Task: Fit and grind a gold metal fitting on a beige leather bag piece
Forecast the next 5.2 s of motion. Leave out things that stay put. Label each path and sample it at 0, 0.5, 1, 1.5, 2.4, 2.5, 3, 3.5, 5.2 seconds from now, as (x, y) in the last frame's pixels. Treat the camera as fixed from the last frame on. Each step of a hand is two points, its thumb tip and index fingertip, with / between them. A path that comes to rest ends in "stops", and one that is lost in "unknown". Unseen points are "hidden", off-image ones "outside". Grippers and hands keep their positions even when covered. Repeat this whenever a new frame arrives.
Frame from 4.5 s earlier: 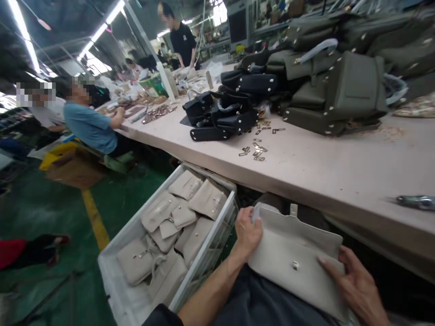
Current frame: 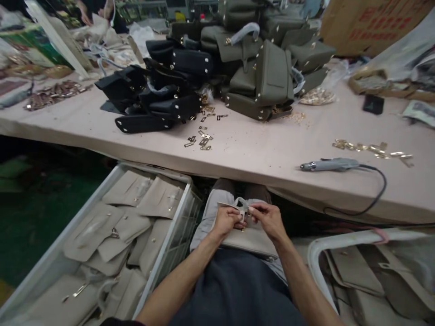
beige leather bag: (246, 231) (244, 225) (243, 220) (246, 230) (245, 233) stops
gold metal clasp fitting: (249, 209) (245, 217) (247, 214) (247, 224) stops
left hand: (247, 215)/(242, 215) (246, 218)/(245, 218) (241, 187)/(242, 191) (246, 205)/(245, 201) (247, 218)/(245, 213) stops
right hand: (251, 207)/(250, 206) (244, 212)/(244, 213) (251, 214)/(251, 216) (251, 220)/(250, 220) (243, 214)/(244, 215) (243, 214)/(245, 216) (245, 220)/(244, 215) (244, 223)/(249, 219) (244, 226)/(243, 231)

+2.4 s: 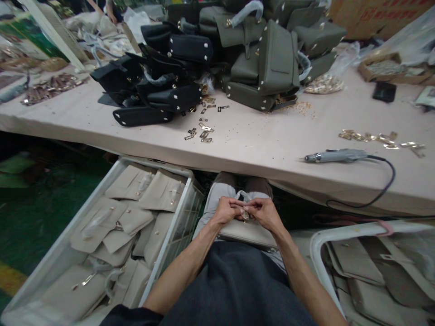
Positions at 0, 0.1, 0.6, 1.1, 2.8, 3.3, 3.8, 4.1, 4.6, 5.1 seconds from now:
right hand: (245, 208)/(246, 209) (245, 208)/(246, 209) (246, 213)/(245, 209) (246, 216)/(250, 213) (245, 219)/(244, 225) (248, 221)/(247, 219) (244, 220)/(246, 221) (247, 218)/(249, 220) (253, 211)/(252, 213) (250, 207)/(248, 204)

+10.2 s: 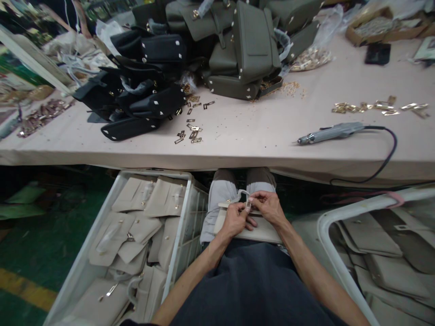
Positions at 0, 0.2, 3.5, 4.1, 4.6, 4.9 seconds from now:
beige leather bag: (249, 227) (250, 228) hidden hidden (235, 219) (245, 220)
gold metal clasp fitting: (248, 206) (249, 206) hidden hidden (232, 197) (238, 197)
gold metal backing plate: hidden hidden hidden (190, 144) (237, 189) (245, 190)
right hand: (249, 199)/(250, 199) (248, 199)/(249, 203) (197, 144)/(195, 145) (192, 144)/(194, 146) (243, 185)/(243, 182) (246, 186)/(245, 183)

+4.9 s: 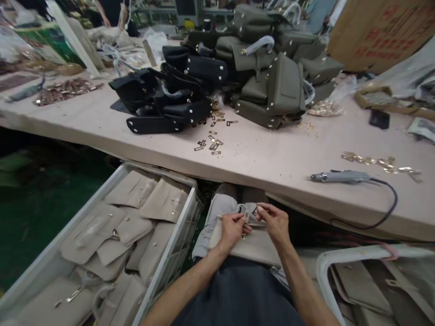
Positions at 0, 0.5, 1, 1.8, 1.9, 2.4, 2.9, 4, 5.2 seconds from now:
beige leather bag: (250, 242) (245, 242) (245, 242) (245, 243) (245, 243) (245, 243) (244, 243) (246, 238) (247, 232)
gold metal backing plate: (256, 211) (246, 213) (246, 215) (246, 215) (246, 215) (245, 214) stops
gray corded rotary tool: (342, 177) (342, 177) (342, 177) (342, 177) (342, 177) (342, 177) (342, 177) (342, 177) (348, 165)
right hand: (258, 207)/(256, 204) (248, 211)/(246, 208) (248, 212)/(247, 210) (249, 213)/(246, 209) (249, 213)/(246, 210) (249, 214)/(247, 210) (248, 214)/(246, 211) (247, 213)/(245, 211) (334, 164)/(337, 165)

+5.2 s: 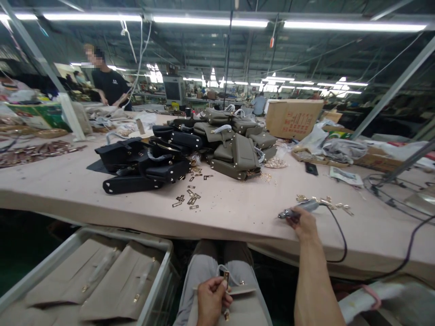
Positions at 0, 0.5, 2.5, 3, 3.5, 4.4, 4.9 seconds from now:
beige leather bag: (232, 308) (236, 303) hidden hidden (237, 291) (238, 318) (237, 320)
gold metal clasp fitting: (226, 279) (226, 278) hidden hidden (227, 270) (226, 278) (226, 279)
gray corded rotary tool: (299, 210) (289, 208) (271, 188) (272, 188) (273, 189) (254, 256) (252, 256)
right hand: (291, 209)/(295, 210) (287, 204)/(288, 198) (273, 178)/(268, 184) (273, 178)/(269, 184) (275, 178)/(271, 185) (248, 244)/(250, 250) (244, 245)/(247, 250)

